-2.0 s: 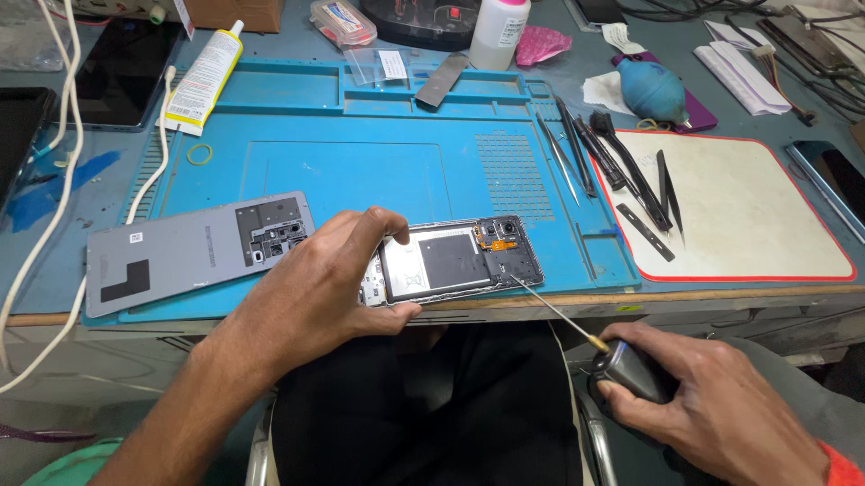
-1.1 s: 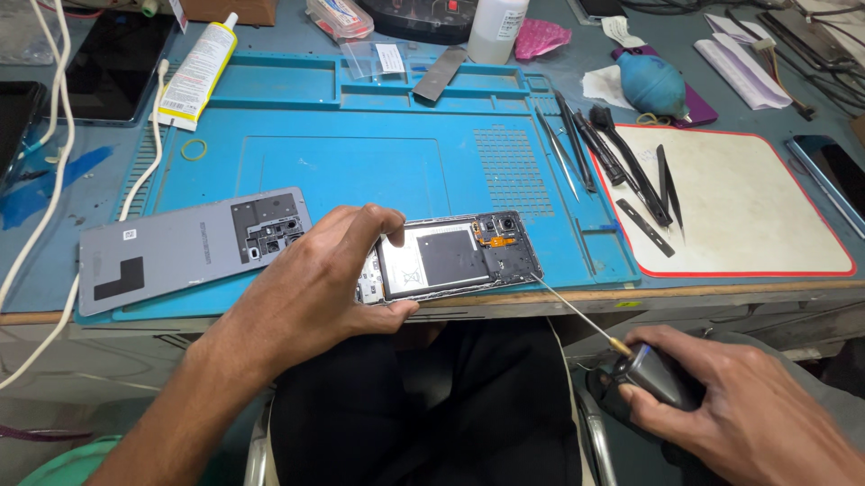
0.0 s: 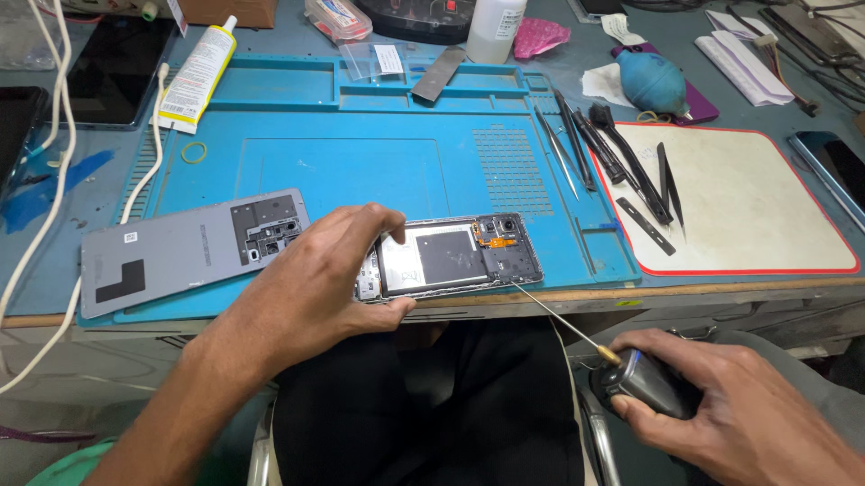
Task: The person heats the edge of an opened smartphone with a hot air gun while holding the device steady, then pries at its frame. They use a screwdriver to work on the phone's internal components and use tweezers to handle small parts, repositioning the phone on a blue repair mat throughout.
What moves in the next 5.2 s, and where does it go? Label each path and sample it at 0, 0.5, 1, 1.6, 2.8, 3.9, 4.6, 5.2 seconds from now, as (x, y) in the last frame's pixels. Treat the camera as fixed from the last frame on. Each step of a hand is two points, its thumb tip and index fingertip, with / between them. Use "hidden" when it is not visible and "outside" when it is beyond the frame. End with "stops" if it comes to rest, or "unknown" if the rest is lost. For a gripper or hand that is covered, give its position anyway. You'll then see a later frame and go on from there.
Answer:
opened smartphone with exposed battery: (447, 257) (446, 257) (464, 247) (407, 180) (467, 231) stops
dark handheld rotary tool with long metal rod: (649, 385) (641, 359) (648, 196) (638, 177) (595, 391) (583, 399) (585, 400) (592, 388)
left hand: (407, 309)/(397, 231) (392, 328)/(392, 324) (459, 304)/(487, 185) (393, 173)/(369, 135) (485, 212)/(469, 131) (482, 202)/(465, 132) stops
right hand: (611, 404)/(620, 350) (618, 381)/(589, 307) (615, 187)/(644, 158) (610, 171)/(634, 136) (579, 417)/(570, 354) (569, 424)/(560, 357) (572, 426)/(561, 358) (579, 412)/(568, 353)

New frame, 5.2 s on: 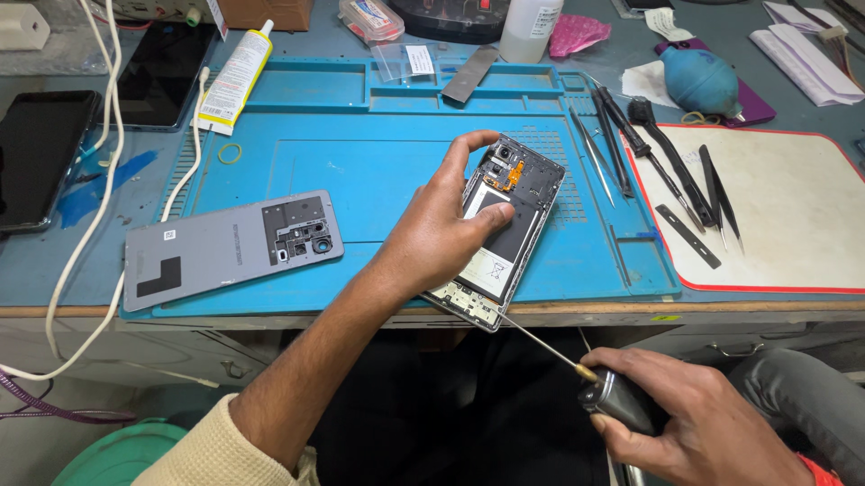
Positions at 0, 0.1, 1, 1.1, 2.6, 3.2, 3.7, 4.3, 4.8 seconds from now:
opened smartphone with exposed battery: (495, 231) (495, 230) (494, 230) (494, 230) (449, 238) (444, 259) (455, 261) stops
dark handheld rotary tool with long metal rod: (622, 401) (623, 399) (618, 408) (615, 409) (692, 384) (692, 381) (702, 364) (706, 345) (714, 344)
left hand: (510, 210)/(496, 138) (512, 210)/(497, 137) (510, 208)/(495, 137) (510, 208)/(494, 137) (474, 264)/(420, 186) (482, 413)/(420, 277) (491, 349)/(534, 223) (491, 349)/(533, 228) (493, 349)/(542, 223)
right hand: (606, 425)/(597, 363) (601, 422)/(594, 358) (601, 431)/(592, 366) (598, 434)/(589, 371) (661, 401)/(667, 338) (659, 393)/(665, 336) (667, 388)/(661, 321) (679, 374)/(677, 315) (681, 369)/(687, 315)

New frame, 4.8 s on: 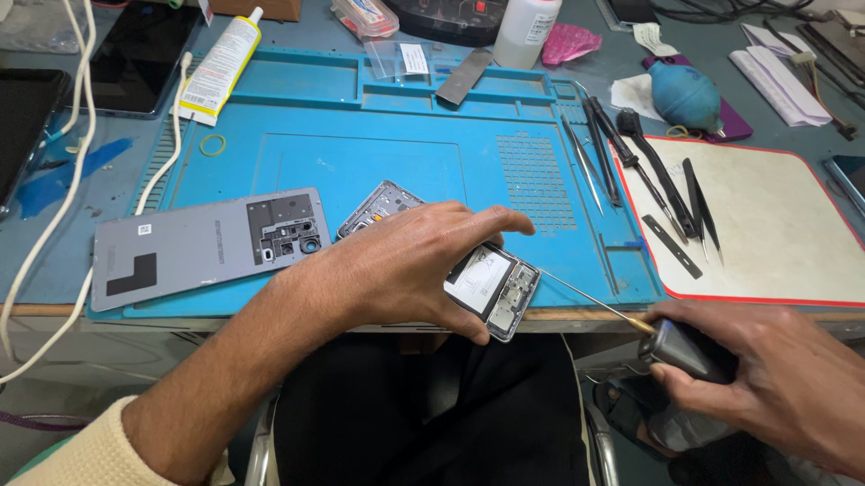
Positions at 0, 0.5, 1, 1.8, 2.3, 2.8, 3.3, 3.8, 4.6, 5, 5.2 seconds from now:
dark handheld rotary tool with long metal rod: (689, 351) (684, 351) (684, 363) (705, 350) (704, 363) (707, 371) (698, 364) (693, 372) (687, 379) (687, 382) (682, 395)
left hand: (478, 354)/(530, 229) (479, 353)/(530, 229) (481, 351)/(524, 229) (487, 342)/(536, 224) (486, 338)/(529, 226) (488, 340)/(528, 226) (490, 339)/(530, 227) (486, 342)/(526, 230) stops
right hand: (657, 375)/(664, 322) (654, 376)/(654, 321) (652, 390)/(650, 328) (680, 382)/(667, 308) (676, 392)/(660, 317) (679, 406)/(663, 329) (669, 397)/(657, 321) (668, 405)/(653, 336) (664, 407)/(643, 336) (660, 412)/(642, 346) (661, 418)/(638, 348)

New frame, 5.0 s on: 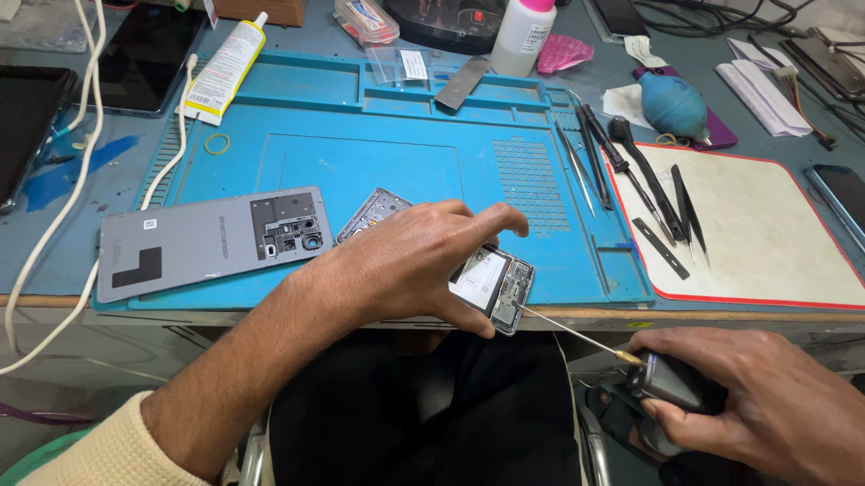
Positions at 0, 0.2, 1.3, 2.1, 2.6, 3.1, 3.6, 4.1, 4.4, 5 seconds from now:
dark handheld rotary tool with long metal rod: (676, 383) (672, 396) (675, 387) (632, 423) (605, 425) (592, 430) (602, 430) (593, 429) (586, 426) (632, 422)
left hand: (483, 346)/(518, 237) (480, 345)/(522, 236) (488, 336)/(520, 232) (457, 325)/(480, 229) (468, 323)/(484, 237) (473, 326)/(486, 233) (472, 328)/(485, 233) (470, 330)/(484, 231) (467, 326)/(481, 234) (467, 329)/(489, 237)
right hand: (650, 412)/(633, 348) (651, 419)/(628, 351) (655, 414)/(634, 345) (604, 436)/(607, 379) (583, 439)/(593, 390) (567, 441)/(580, 385) (573, 436)/(582, 383) (571, 442)/(577, 390) (565, 441)/(572, 390) (603, 427)/(615, 380)

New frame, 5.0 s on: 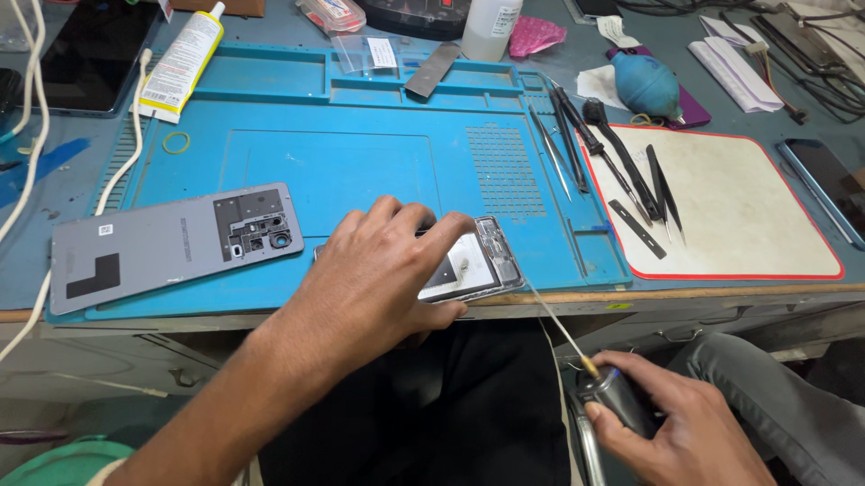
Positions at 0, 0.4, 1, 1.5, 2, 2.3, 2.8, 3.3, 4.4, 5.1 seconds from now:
dark handheld rotary tool with long metal rod: (619, 401) (633, 392) (622, 400) (596, 409) (587, 404) (582, 413) (568, 412) (569, 414) (601, 419) (627, 395)
left hand: (452, 320)/(469, 226) (450, 319)/(477, 222) (449, 320)/(469, 223) (448, 318)/(468, 220) (453, 313)/(464, 228) (451, 309)/(458, 226) (451, 309)/(463, 224) (466, 318)/(467, 214) (437, 341)/(412, 340) (235, 139)/(250, 119)
right hand: (592, 408)/(602, 361) (607, 405)/(613, 355) (596, 416)/(607, 366) (568, 421)/(578, 375) (565, 417)/(569, 365) (560, 425)/(569, 372) (540, 423)/(550, 374) (544, 428)/(547, 374) (609, 427)/(588, 367) (609, 414)/(606, 356)

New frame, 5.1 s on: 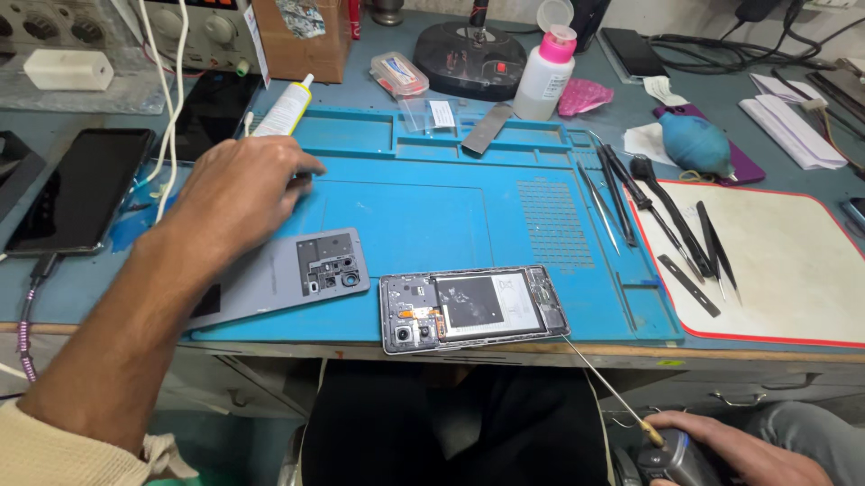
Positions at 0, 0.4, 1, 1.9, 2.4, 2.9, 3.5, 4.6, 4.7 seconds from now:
dark handheld rotary tool with long metal rod: (680, 460) (681, 457) (671, 476) (660, 450) (649, 417) (636, 391) (631, 381) (676, 464) (674, 464)
left hand: (307, 183)/(320, 167) (292, 166)/(291, 151) (480, 360)/(508, 298) (493, 375)/(511, 303) (496, 378)/(504, 308) (494, 379)/(511, 309) (496, 380)/(512, 306) (494, 407)/(483, 401) (479, 394)/(464, 393)
right hand: (660, 480)/(655, 415) (660, 475)/(660, 415) (638, 477)/(642, 412) (627, 450)/(635, 412) (620, 419)/(633, 384) (601, 390)/(617, 366) (593, 381)/(607, 358) outside/(633, 421) outside/(628, 418)

